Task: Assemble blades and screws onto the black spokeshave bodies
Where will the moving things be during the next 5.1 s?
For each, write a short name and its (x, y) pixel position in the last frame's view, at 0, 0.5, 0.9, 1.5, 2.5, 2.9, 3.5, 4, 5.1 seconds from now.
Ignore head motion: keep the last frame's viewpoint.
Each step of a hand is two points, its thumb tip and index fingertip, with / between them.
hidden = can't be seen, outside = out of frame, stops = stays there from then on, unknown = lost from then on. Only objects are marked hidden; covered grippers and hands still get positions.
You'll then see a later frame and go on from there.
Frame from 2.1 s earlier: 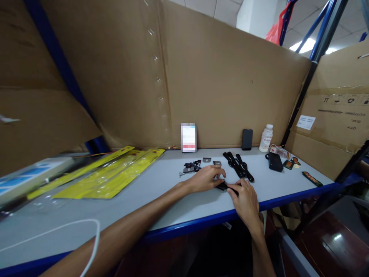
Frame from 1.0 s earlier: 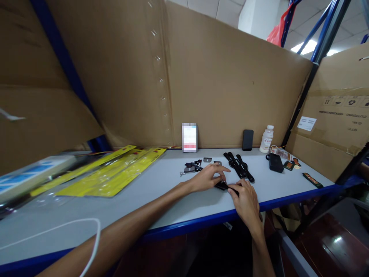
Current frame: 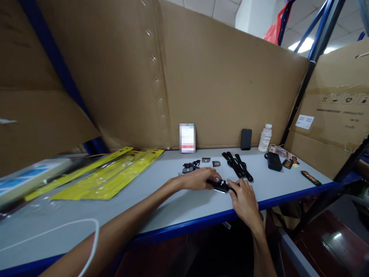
left hand: (210, 187)/(221, 184) (212, 188)/(219, 184) (222, 184)/(223, 181) (227, 181)/(225, 184) (220, 183)/(223, 182) (222, 180)/(223, 181) (217, 181)/(225, 186) stops

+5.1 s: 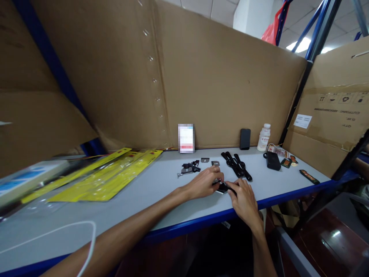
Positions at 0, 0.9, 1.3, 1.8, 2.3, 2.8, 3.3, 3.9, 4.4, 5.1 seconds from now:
left hand: (217, 183)/(222, 184) (219, 177)/(214, 185) (225, 182)/(217, 182) (212, 180)/(222, 182) (214, 178)/(219, 182) (221, 178)/(220, 180) (218, 180)/(221, 182) (219, 178)/(219, 181) (212, 179)/(217, 183) (212, 179)/(221, 181)

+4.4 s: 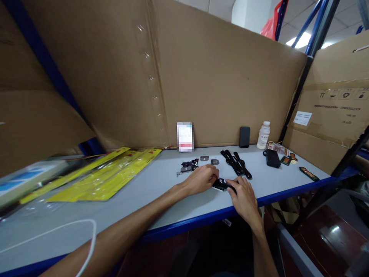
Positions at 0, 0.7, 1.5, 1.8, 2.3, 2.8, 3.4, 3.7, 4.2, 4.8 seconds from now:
left hand: (212, 177)/(216, 181) (212, 177)/(220, 179) (212, 177)/(218, 179) (210, 177)/(214, 182) (211, 177)/(214, 182) (212, 176)/(223, 177) (219, 175)/(218, 176) (221, 181)/(219, 179) (214, 176)/(222, 178) (210, 177)/(215, 182)

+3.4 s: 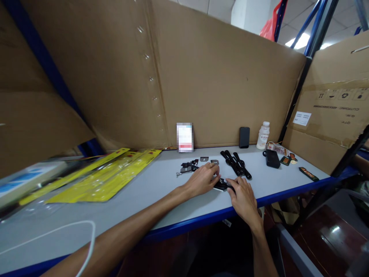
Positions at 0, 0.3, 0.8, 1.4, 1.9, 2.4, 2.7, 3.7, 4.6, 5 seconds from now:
black spokeshave body: (221, 185) (222, 186) (221, 185) (221, 185) (221, 185) (222, 185) (222, 185) (220, 186) (154, 183) (154, 183)
left hand: (219, 175)/(218, 177) (221, 181)/(219, 179) (214, 176)/(222, 178) (210, 178)/(215, 182) (210, 178)/(215, 183) (219, 179)/(223, 179) (218, 180)/(224, 181) unknown
right hand: (230, 188)/(226, 180) (230, 188)/(226, 179) (230, 188)/(226, 182) (230, 188)/(226, 185) (230, 188)/(226, 185) (230, 187)/(226, 179) (230, 187)/(226, 180) (229, 188)/(227, 183) (211, 194)/(207, 191) (230, 176)/(228, 169)

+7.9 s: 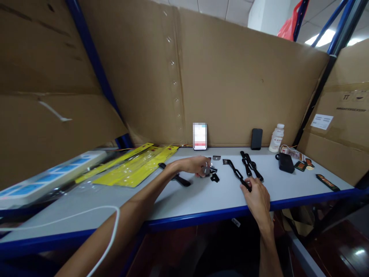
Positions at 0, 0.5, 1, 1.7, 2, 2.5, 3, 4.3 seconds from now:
black spokeshave body: (238, 174) (243, 182) (234, 180) (233, 179) (233, 180) (231, 185) (230, 185) (235, 177)
slotted steel blade: (206, 170) (219, 177) (216, 178) (218, 180) (219, 179) (227, 177) (229, 182) (235, 176)
left hand: (203, 176)/(208, 170) (220, 176)/(225, 176) (217, 176)/(223, 176) (220, 179)/(226, 180) (221, 178)/(226, 178) (228, 174)/(232, 173) (227, 178)/(234, 180) (218, 177)/(220, 170)
right hand: (244, 185)/(245, 182) (255, 193)/(253, 190) (242, 186)/(238, 187) (247, 185)/(245, 175) (247, 186)/(246, 181) (244, 188)/(241, 185) (244, 188)/(241, 184) (247, 186)/(246, 185)

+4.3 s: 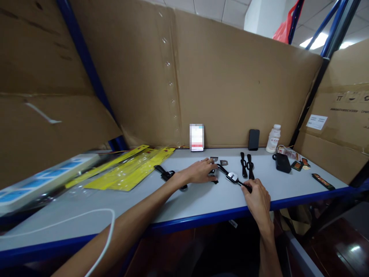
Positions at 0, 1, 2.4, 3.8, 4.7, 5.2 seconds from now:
black spokeshave body: (232, 178) (222, 181) (227, 182) stops
slotted steel blade: (232, 177) (222, 180) (228, 181) stops
left hand: (215, 179)/(217, 171) (195, 173)/(202, 173) (220, 184)/(227, 180) (225, 179)/(224, 181) (209, 164)/(209, 169) (219, 184)/(226, 178)
right hand: (244, 186)/(244, 185) (235, 190)/(234, 188) (237, 188)/(235, 185) stops

